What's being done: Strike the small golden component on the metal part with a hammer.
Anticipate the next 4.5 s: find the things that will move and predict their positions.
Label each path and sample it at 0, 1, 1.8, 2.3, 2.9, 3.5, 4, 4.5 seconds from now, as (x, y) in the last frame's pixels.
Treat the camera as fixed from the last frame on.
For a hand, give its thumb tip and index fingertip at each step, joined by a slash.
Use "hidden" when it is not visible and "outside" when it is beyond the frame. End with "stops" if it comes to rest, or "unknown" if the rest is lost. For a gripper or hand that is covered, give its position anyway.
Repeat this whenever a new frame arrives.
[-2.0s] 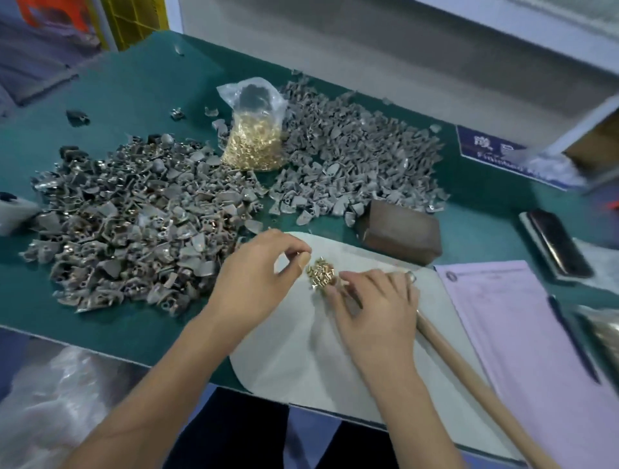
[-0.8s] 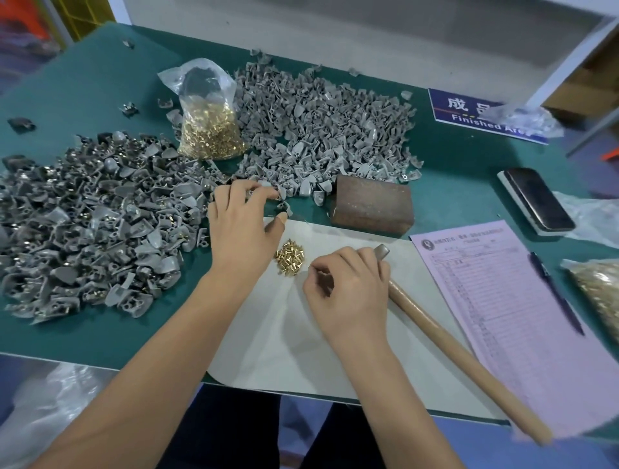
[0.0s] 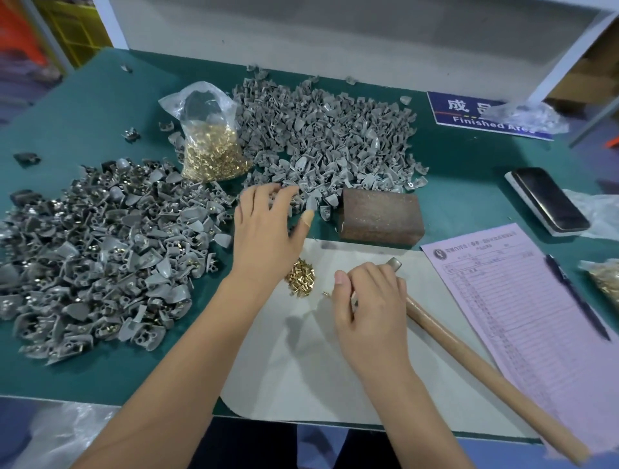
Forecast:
handful of grey metal parts: (295, 193) (312, 190) (309, 211) (297, 209) stops
heap of riveted grey metal parts: (108, 253) (108, 253) (108, 253) (106, 252) (95, 254) (97, 256) (96, 253) (104, 252)
left hand: (305, 211)/(292, 189) (342, 170)/(338, 154) (319, 193)/(322, 182) (224, 233)/(206, 208) (217, 208)/(203, 190) (183, 208)/(174, 187) (197, 192)/(201, 189) (224, 202)/(234, 181)
right hand: (348, 272)/(351, 297) (328, 277)/(338, 288) (328, 280)/(339, 293) (328, 282)/(337, 292) (331, 282)/(337, 293) (327, 280)/(335, 292) (327, 278)/(333, 290) (322, 279)/(329, 290)

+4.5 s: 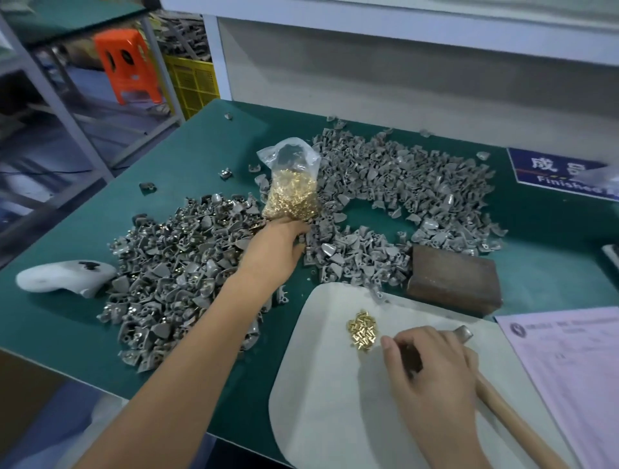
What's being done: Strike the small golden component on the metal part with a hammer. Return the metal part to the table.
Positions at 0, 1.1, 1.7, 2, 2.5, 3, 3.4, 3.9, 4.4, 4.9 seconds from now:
small grey metal part: hidden hidden hidden hidden hidden (364, 301) (369, 302) (436, 244) (451, 267) (451, 279)
small golden rivet: hidden hidden hidden hidden (391, 352) (392, 351) (396, 345) (495, 275) (475, 256) (468, 262)
handful of grey metal parts: (360, 256) (360, 256) (369, 253) (380, 255) (378, 265) (350, 252) stops
left hand: (298, 244)/(309, 225) (356, 238)/(321, 219) (370, 244)/(354, 224) (378, 253)/(373, 237) (356, 254)/(383, 246) (351, 308)/(373, 300) (368, 306)/(381, 303) (444, 246)/(448, 240) (439, 274)/(458, 263) (439, 278)/(446, 259)
right hand: (389, 340)/(395, 352) (397, 344)/(404, 362) (399, 343)/(405, 360) (400, 343)/(405, 358) (398, 346)/(404, 354) (398, 350)/(403, 354) (396, 348)/(403, 353) (501, 283)/(503, 273) (484, 264)/(471, 252) (476, 267)/(466, 257)

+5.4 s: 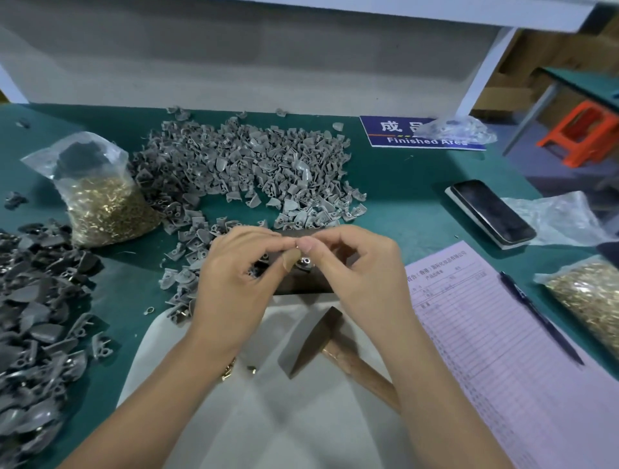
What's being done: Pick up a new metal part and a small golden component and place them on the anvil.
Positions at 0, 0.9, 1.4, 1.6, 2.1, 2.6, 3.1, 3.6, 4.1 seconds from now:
small golden rivet: (297, 244) (296, 260) (298, 260) (298, 259) (298, 257) (296, 257) (299, 258) stops
left hand: (299, 256)/(297, 241) (293, 268)/(299, 246) (296, 264)/(298, 259) (296, 264)/(298, 259) (297, 261)/(297, 258) stops
right hand: (306, 239)/(307, 245) (317, 253)/(315, 260) (308, 254)/(307, 259) (308, 254)/(306, 258) (310, 253)/(307, 261) (309, 250)/(321, 266) (312, 252)/(310, 259) (309, 254)/(301, 256) (341, 266)/(335, 267)

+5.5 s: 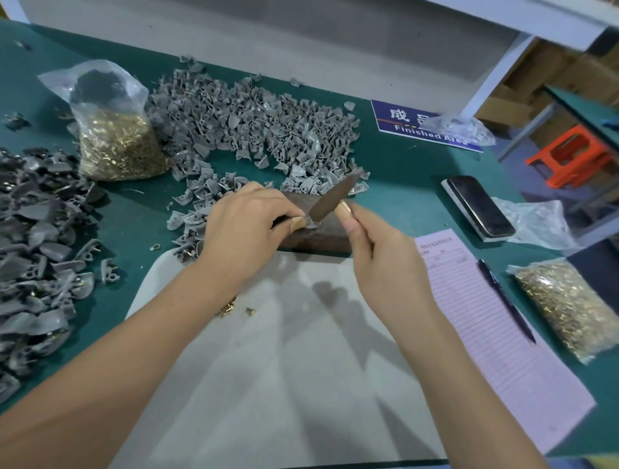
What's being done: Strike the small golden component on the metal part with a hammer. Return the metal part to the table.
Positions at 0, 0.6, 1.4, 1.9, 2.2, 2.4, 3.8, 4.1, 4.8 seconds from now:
wooden-handled hammer: (399, 269) (403, 270) (400, 272) (415, 273) (411, 345) (399, 346) (379, 334) stops
small grey metal part: (310, 223) (310, 224) (310, 222) (312, 221) (311, 221) (314, 223) outside hidden hidden
left hand: (305, 221)/(301, 219) (304, 218)/(301, 217) (304, 218)/(303, 218) (302, 216)/(301, 216) (301, 213)/(301, 213) (304, 215)/(303, 215) outside outside (256, 197)/(260, 197)
right hand: (354, 210)/(344, 203) (354, 214)/(343, 206) (353, 212)/(345, 203) (369, 222)/(358, 201) (353, 319)/(352, 303) (345, 308)/(342, 297) outside (91, 237)/(81, 244) (250, 282)/(245, 277)

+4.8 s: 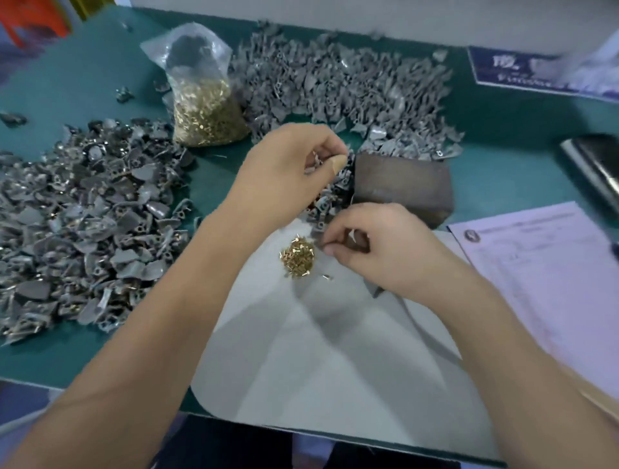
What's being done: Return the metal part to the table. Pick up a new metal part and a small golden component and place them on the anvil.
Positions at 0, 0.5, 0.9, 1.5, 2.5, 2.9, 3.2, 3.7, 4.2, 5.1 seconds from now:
small grey metal part: hidden hidden hidden (346, 202) (390, 178) (396, 179) stops
small golden rivet: (326, 277) (326, 277) (325, 257) (394, 165) hidden hidden (412, 160) (391, 176) stops
left hand: (338, 157)/(342, 157) (344, 169)/(344, 167) (329, 175)/(343, 171) (342, 201)/(342, 196) (379, 186)/(384, 164) (389, 175)/(392, 171) (387, 179)/(392, 160) (387, 179)/(390, 173) (384, 179)/(388, 172) (390, 176)/(390, 173)
right hand: (328, 247)/(323, 242) (326, 255)/(321, 251) (326, 259)/(335, 262) (400, 171)/(393, 162) (403, 169)/(401, 178) (420, 165)/(407, 163) (417, 163)/(413, 152) (399, 176)/(394, 178) (405, 167)/(402, 180) (399, 175)/(396, 175)

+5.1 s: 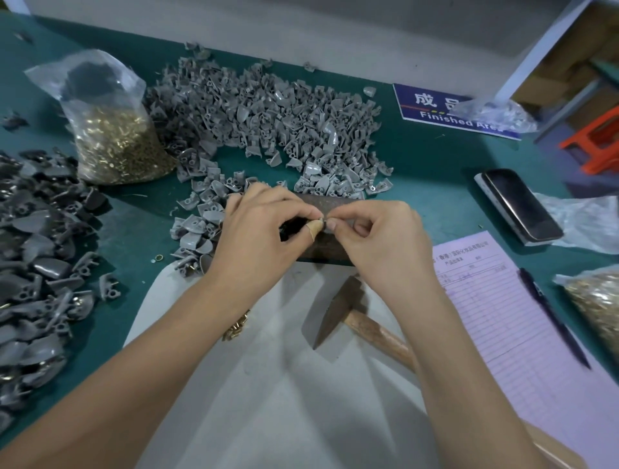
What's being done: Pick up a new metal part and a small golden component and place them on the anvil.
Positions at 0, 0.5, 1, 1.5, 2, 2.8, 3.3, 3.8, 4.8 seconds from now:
wooden-handled hammer: (409, 358) (437, 378) (445, 294) (442, 284) (444, 282) (442, 388) (399, 359) stops
small grey metal part: (327, 226) (329, 227) (328, 226) (329, 226) (329, 226) (326, 226) (114, 262) outside hidden
left hand: (322, 221)/(322, 217) (319, 222)/(319, 221) (318, 223)/(316, 220) (317, 223)/(318, 219) (317, 224)/(318, 220) (316, 220)/(316, 219) (96, 269)/(99, 255) outside (243, 234)/(251, 230)
right hand: (331, 218)/(329, 219) (363, 345)/(363, 323) (383, 217)/(378, 226) (373, 201)/(369, 206) (372, 201)/(368, 207) (360, 327)/(356, 308) (126, 249)/(112, 246) outside (239, 305)/(231, 296)

